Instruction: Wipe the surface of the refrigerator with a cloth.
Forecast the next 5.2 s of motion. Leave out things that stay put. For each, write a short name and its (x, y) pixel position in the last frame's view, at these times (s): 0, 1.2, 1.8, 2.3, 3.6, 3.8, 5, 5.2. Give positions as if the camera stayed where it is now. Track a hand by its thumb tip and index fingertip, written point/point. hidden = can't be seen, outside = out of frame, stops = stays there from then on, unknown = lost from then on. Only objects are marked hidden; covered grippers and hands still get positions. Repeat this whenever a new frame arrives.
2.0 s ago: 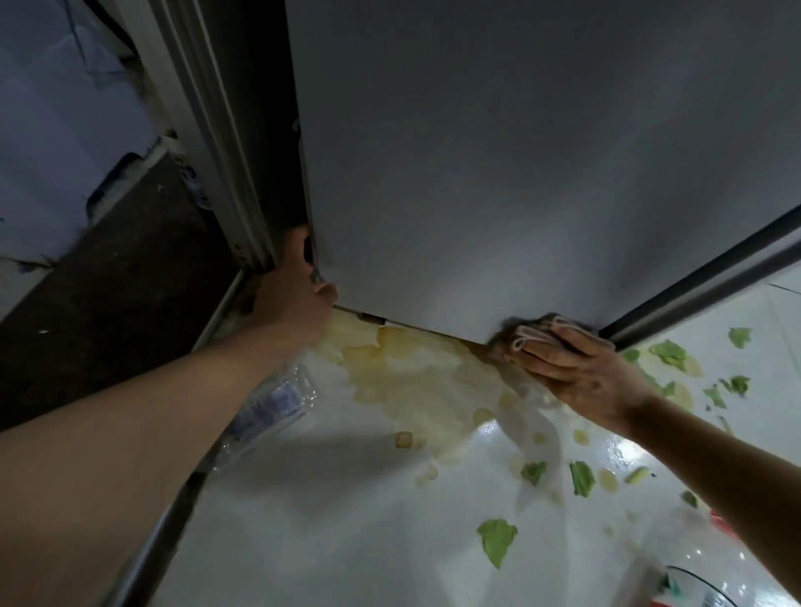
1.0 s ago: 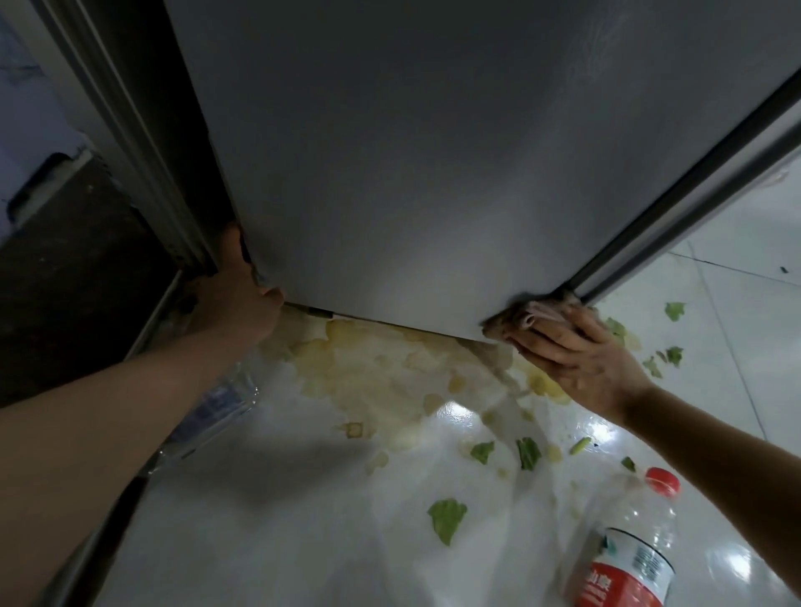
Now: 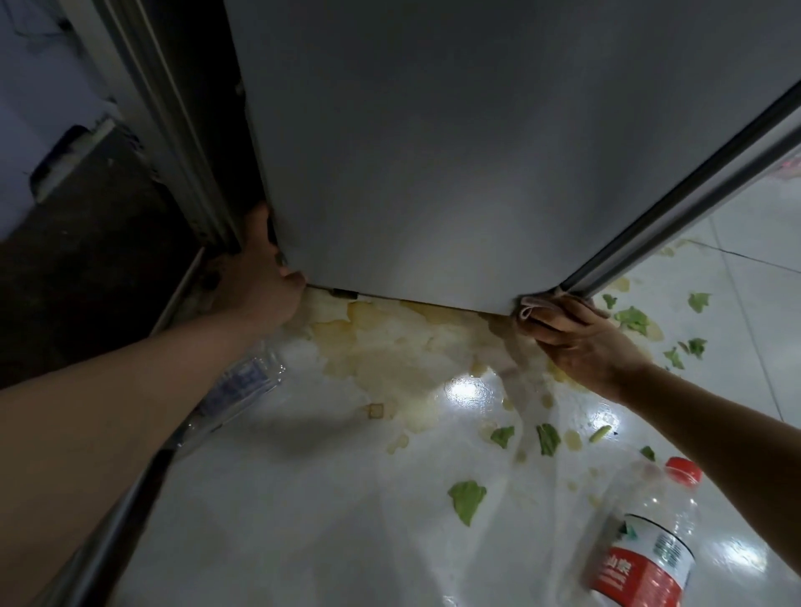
brown cleaning cloth: (538, 308) outside hidden hidden (753, 182) (662, 242) outside hidden
left hand: (304, 270)/(269, 195) outside unknown
right hand: (593, 347)/(546, 335) outside unknown

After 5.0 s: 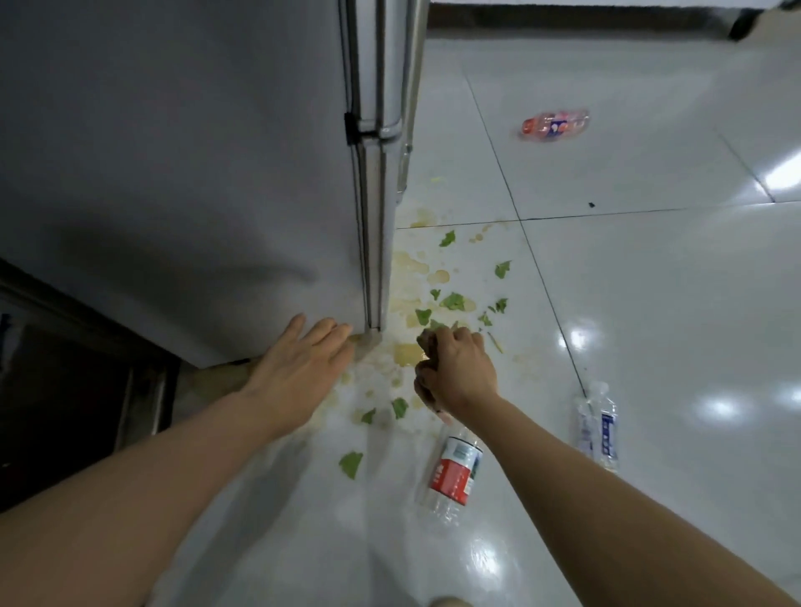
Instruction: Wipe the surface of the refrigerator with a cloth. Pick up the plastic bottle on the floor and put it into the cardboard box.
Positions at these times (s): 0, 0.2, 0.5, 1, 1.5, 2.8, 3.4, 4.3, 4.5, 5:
brown cleaning cloth: (428, 357) (476, 349) (634, 256) hidden hidden outside outside stops
left hand: (321, 365)/(354, 337) (324, 342)/(386, 297) (429, 64)/outside unknown
right hand: (426, 357)/(435, 331) (487, 341)/(495, 304) outside/(786, 87) unknown

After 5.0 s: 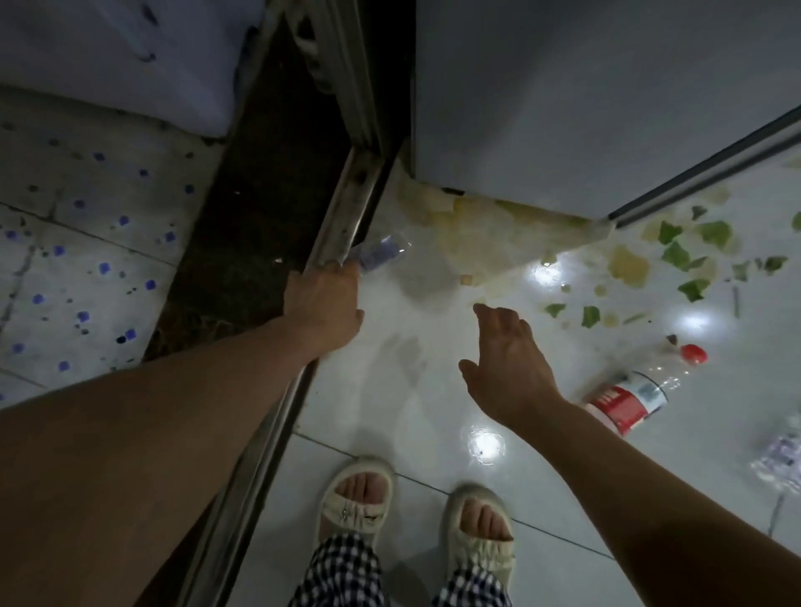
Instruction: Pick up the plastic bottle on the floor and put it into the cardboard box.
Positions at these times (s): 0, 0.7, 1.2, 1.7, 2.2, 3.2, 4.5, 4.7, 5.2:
plastic bottle with red cap and red-white label: (638, 394) (638, 394) (636, 388) (698, 412) outside hidden outside outside outside
clear plastic bottle with blue label: (378, 253) (409, 278) (544, 318) (625, 344) outside hidden outside outside outside
left hand: (363, 305)/(353, 263) (398, 305)/(388, 270) (523, 344)/(526, 301) (600, 372)/(610, 320) unknown
right hand: (463, 358)/(479, 300) (485, 370)/(514, 332) (605, 407)/(669, 418) (678, 444)/(749, 454) unknown

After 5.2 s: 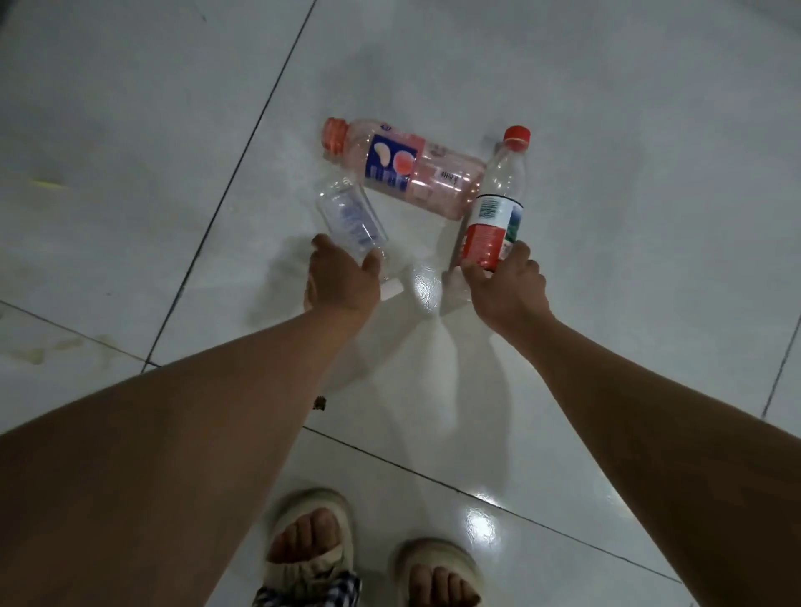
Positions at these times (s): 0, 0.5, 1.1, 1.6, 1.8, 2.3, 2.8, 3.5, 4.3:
clear plastic bottle with blue label: (354, 228) (364, 247) stops
clear plastic bottle with blue label and white cap: outside outside outside outside outside outside outside outside (245, 255)
left hand: (373, 248)/(326, 241) (278, 235)/(207, 180) unknown
right hand: (465, 263)/(510, 247) (436, 332)/(464, 232) unknown

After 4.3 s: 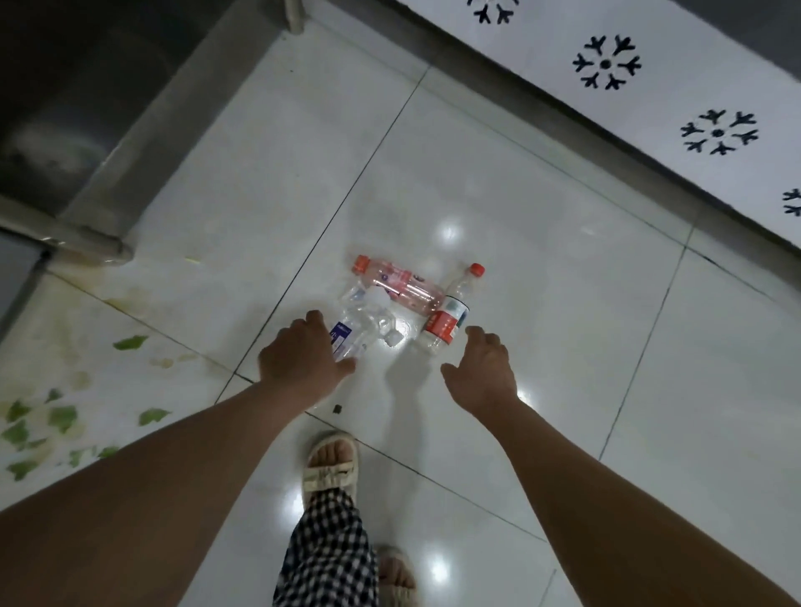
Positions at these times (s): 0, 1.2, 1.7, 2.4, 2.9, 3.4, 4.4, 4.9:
plastic bottle with red cap and red-white label: (449, 313) (469, 309) (638, 222) hidden hidden hidden hidden hidden
clear plastic bottle with blue label and white cap: (347, 335) (383, 311) (541, 222) hidden hidden hidden hidden hidden
left hand: (358, 355)/(314, 324) (393, 327)/(362, 298) (549, 252)/(509, 199) unknown
right hand: (448, 366)/(469, 332) (457, 332)/(483, 326) (648, 281)/(701, 238) unknown

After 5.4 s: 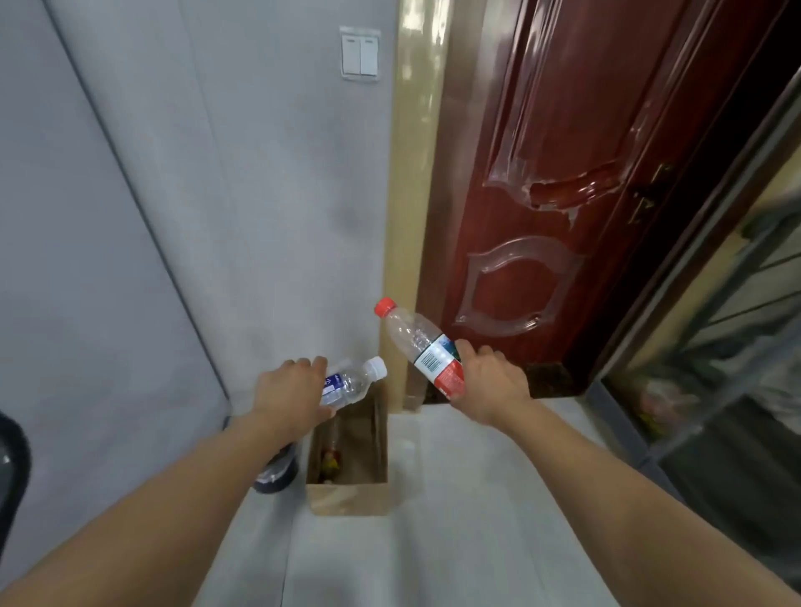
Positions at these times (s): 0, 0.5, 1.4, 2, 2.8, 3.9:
plastic bottle with red cap and red-white label: (429, 353) (435, 304) (358, 347) (352, 406) (356, 429) (385, 341)
clear plastic bottle with blue label and white cap: (342, 386) (399, 340) (347, 371) (355, 433) (360, 451) (391, 368)
left hand: (335, 399)/(319, 365) (386, 366)/(360, 347) (355, 383)/(333, 397) (361, 429)/(351, 446) (364, 454)/(349, 463) (312, 381)/(286, 387)
right hand: (445, 391)/(459, 343) (457, 320)/(452, 293) (380, 346)/(362, 335) (367, 402)/(350, 396) (369, 421)/(351, 419) (328, 337)/(301, 340)

